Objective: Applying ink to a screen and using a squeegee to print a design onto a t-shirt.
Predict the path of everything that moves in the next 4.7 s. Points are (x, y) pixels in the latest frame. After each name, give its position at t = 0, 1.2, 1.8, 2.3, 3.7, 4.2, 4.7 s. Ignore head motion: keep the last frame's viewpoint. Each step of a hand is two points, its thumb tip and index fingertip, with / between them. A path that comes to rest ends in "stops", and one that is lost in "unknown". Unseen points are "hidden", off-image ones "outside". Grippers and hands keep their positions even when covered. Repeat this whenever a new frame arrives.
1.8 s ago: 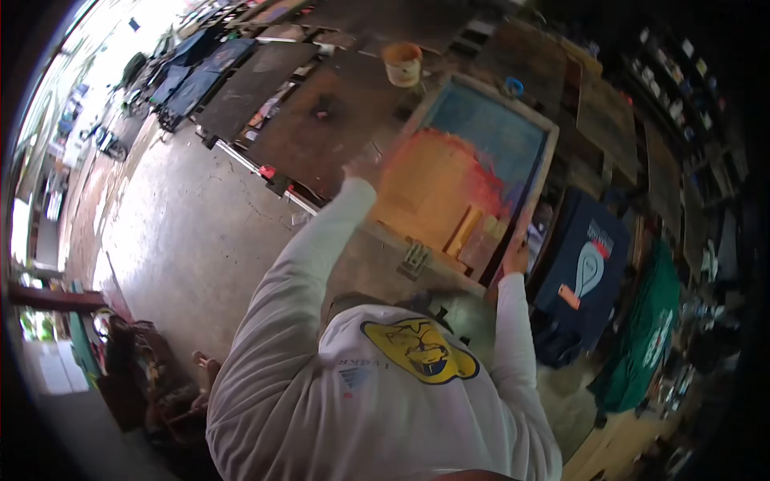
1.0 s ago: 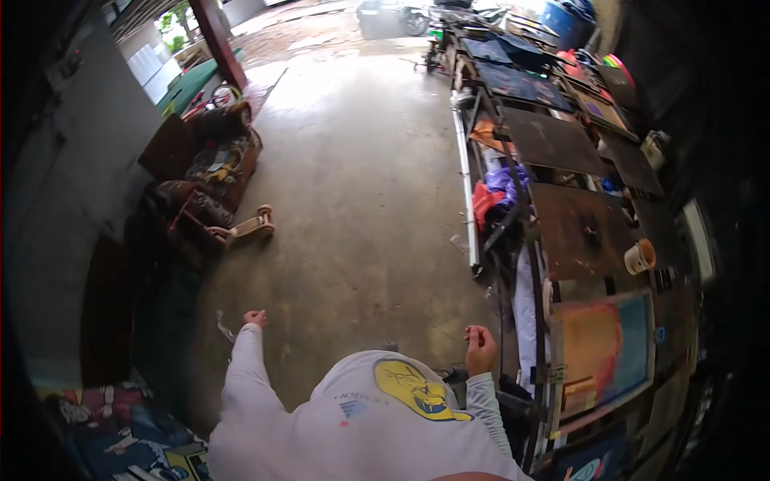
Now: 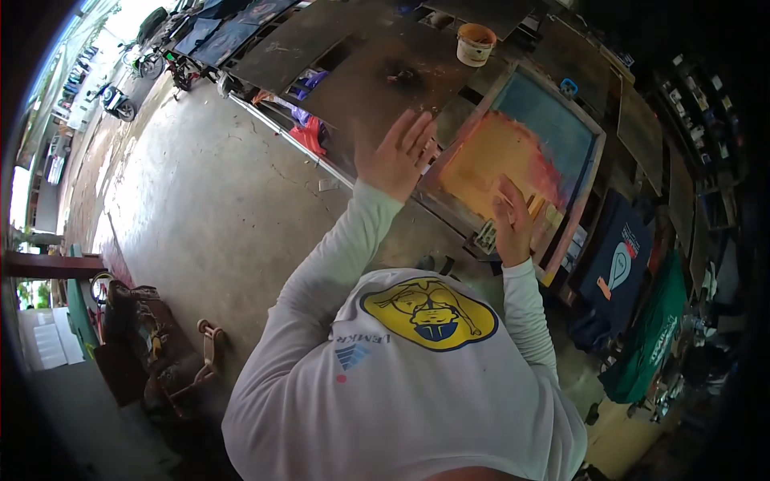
white tub of orange ink: (475, 44) (473, 48) (475, 80) (473, 154) (312, 278) (331, 269) (388, 228)
long thin ink spatula: hidden hidden (470, 98) (478, 187) (311, 318) (349, 310) (424, 261)
left hand: (353, 123)/(412, 113) (479, 68)/(450, 36) (473, 96)/(459, 55) (464, 179)/(449, 117) (314, 292)/(272, 251) (336, 288)/(298, 241) (391, 259)/(360, 201)
right hand: (498, 199)/(504, 178) (468, 204)/(471, 197) (482, 167)/(496, 159) (477, 197)/(483, 188) (329, 338)/(332, 333) (371, 333)/(374, 324) (454, 305)/(450, 293)

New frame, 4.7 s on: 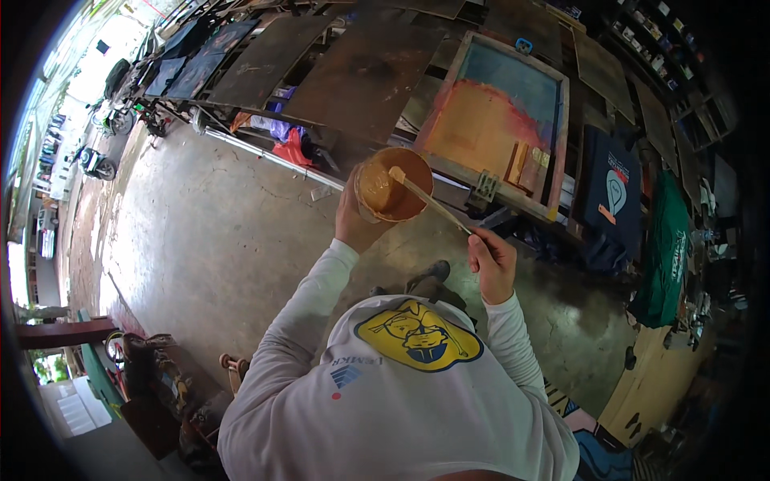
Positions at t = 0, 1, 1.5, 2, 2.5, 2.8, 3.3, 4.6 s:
white tub of orange ink: (393, 185) (453, 93) (441, 48) (444, 49) (459, 65) (479, 90) (487, 101) (431, 42)
long thin ink spatula: (436, 204) (490, 122) (469, 69) (468, 71) (487, 78) (507, 107) (509, 115) (494, 71)
left hand: (402, 215)/(362, 167) (454, 124)/(424, 82) (441, 72)/(424, 40) (443, 72)/(426, 40) (458, 93)/(436, 56) (480, 118)/(459, 81) (483, 132)/(464, 87) (435, 61)/(420, 40)
right hand: (474, 239)/(467, 231) (513, 147)/(509, 145) (483, 90)/(484, 88) (480, 89)/(474, 92) (512, 103)/(498, 110) (533, 139)/(518, 146) (530, 153)/(522, 147) (497, 93)/(504, 87)

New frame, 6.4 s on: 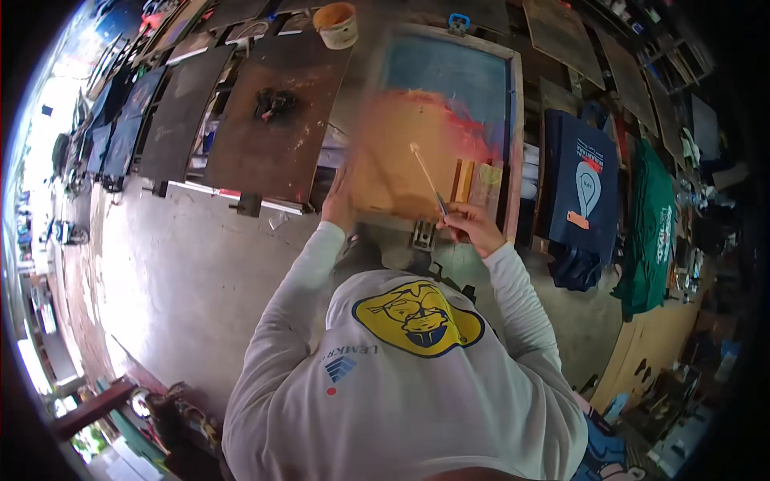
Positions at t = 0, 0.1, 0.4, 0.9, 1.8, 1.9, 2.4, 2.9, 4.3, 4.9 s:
long thin ink spatula: (430, 182) (425, 178) (415, 179) (410, 185) (423, 190) (417, 182) (415, 180) (427, 185) (415, 159) (351, 23)
left hand: (347, 193)/(349, 166) (346, 193)/(347, 166) (350, 190)/(345, 167) (359, 181)/(342, 164) (357, 185)/(342, 168) (356, 185)/(341, 169) (354, 183)/(343, 168) (362, 183)/(348, 170) (357, 179)/(345, 170) (351, 184)/(348, 174)
right hand: (446, 218)/(437, 211) (448, 210)/(441, 204) (441, 197)/(438, 191) (434, 199)/(434, 191) (455, 201)/(454, 201) (455, 194)/(449, 198) (437, 189)/(440, 182) (446, 199)/(448, 197) (436, 177)/(429, 182) (348, 21)/(338, 31)

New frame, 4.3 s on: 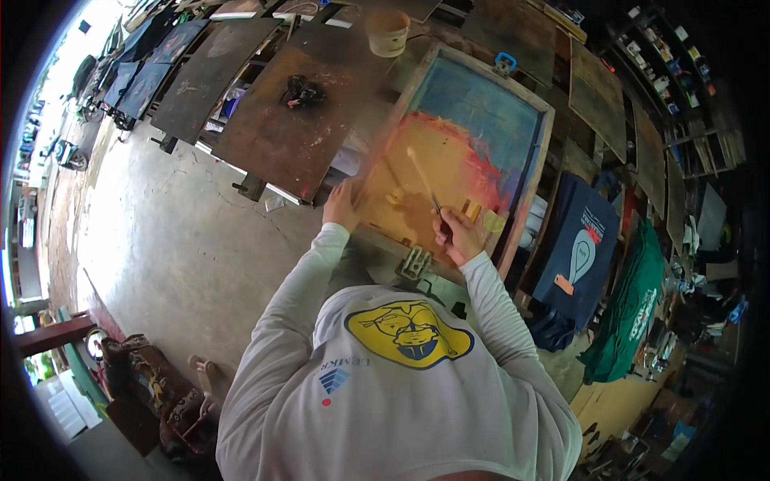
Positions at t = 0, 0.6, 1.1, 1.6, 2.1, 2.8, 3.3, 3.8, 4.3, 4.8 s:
long thin ink spatula: (427, 188) (403, 34) (374, 29) stops
wooden squeegee: (485, 224) (485, 224) (485, 224) (485, 224) (493, 220) (444, 181) (431, 166) (409, 198) (397, 229) (406, 225)
left hand: (366, 193)/(356, 180) (359, 197)/(358, 186) (352, 183)/(355, 181) (450, 239)/(454, 235) (375, 224)/(378, 219) (399, 122)/(402, 116) (419, 171)/(425, 160) (387, 199)/(399, 183) (376, 225)/(387, 209) (385, 221)/(397, 202)
right hand: (443, 213)/(435, 215) (401, 34)/(388, 41) (396, 183)/(393, 187) (464, 270)/(488, 260) (483, 257)/(486, 253) (455, 227)/(466, 196) (460, 188)/(457, 175) (424, 218)/(430, 203) (412, 246)/(420, 221) (421, 239)/(430, 214)

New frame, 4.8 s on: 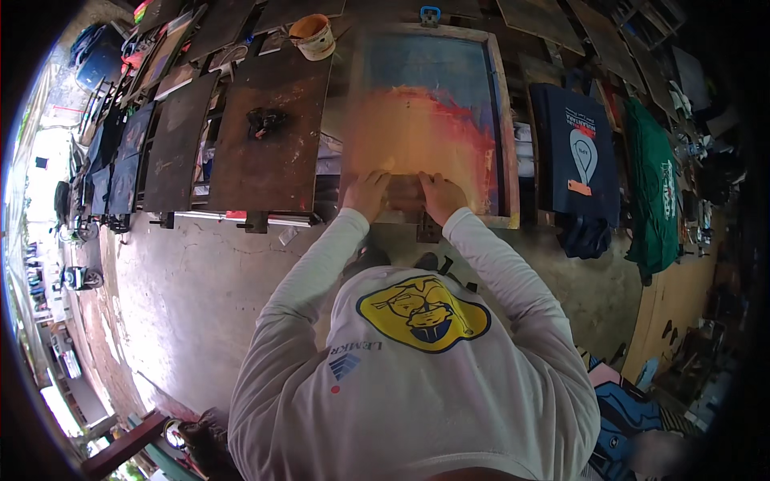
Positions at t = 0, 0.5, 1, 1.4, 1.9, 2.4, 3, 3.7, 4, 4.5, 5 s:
wooden squeegee: (404, 191) (403, 181) (405, 176) (401, 194) (403, 175) (403, 180) (402, 179) (402, 179) (405, 191) (406, 144) (405, 182)
left hand: (384, 196)/(388, 175) (382, 191)/(387, 166) (383, 186)/(390, 162) (380, 201)/(386, 181) (383, 180)/(388, 163) (382, 185)/(387, 168) (381, 189)/(387, 168) (378, 190)/(390, 166) (384, 202)/(391, 179) (387, 152)/(390, 138) (384, 189)/(383, 176)
right hand: (426, 200)/(423, 173) (425, 187)/(421, 167) (424, 189)/(423, 164) (422, 205)/(418, 182) (428, 186)/(421, 161) (425, 194)/(422, 168) (425, 194)/(421, 168) (421, 189)/(419, 170) (423, 201)/(420, 178) (424, 151)/(424, 147) (422, 188)/(422, 180)

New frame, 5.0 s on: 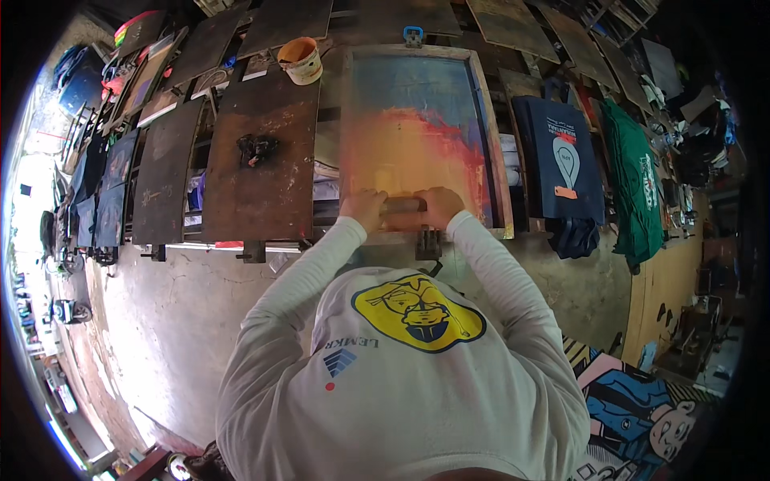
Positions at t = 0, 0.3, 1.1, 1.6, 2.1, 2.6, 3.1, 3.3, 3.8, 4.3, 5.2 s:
wooden squeegee: (403, 204) (395, 157) (397, 194) (404, 184) (409, 201) (405, 214) (401, 203) (396, 188) (393, 211) (401, 175) (412, 189)
left hand: (383, 212)/(381, 199) (387, 154)/(382, 143) (379, 207)/(377, 190) (388, 194)/(385, 179) (388, 209)/(389, 194) (387, 219)/(387, 203) (383, 215)/(378, 201) (380, 200)/(375, 186) (374, 215)/(372, 202) (388, 188)/(382, 174) (392, 193)/(388, 182)
right hand: (421, 209)/(419, 201) (416, 163)/(413, 156) (416, 206)/(416, 195) (424, 191)/(425, 184) (430, 207)/(432, 202) (428, 218)/(429, 209) (421, 210)/(423, 203) (414, 196)/(415, 189) (412, 214)/(415, 208) (419, 188)/(422, 178) (431, 193)/(432, 189)

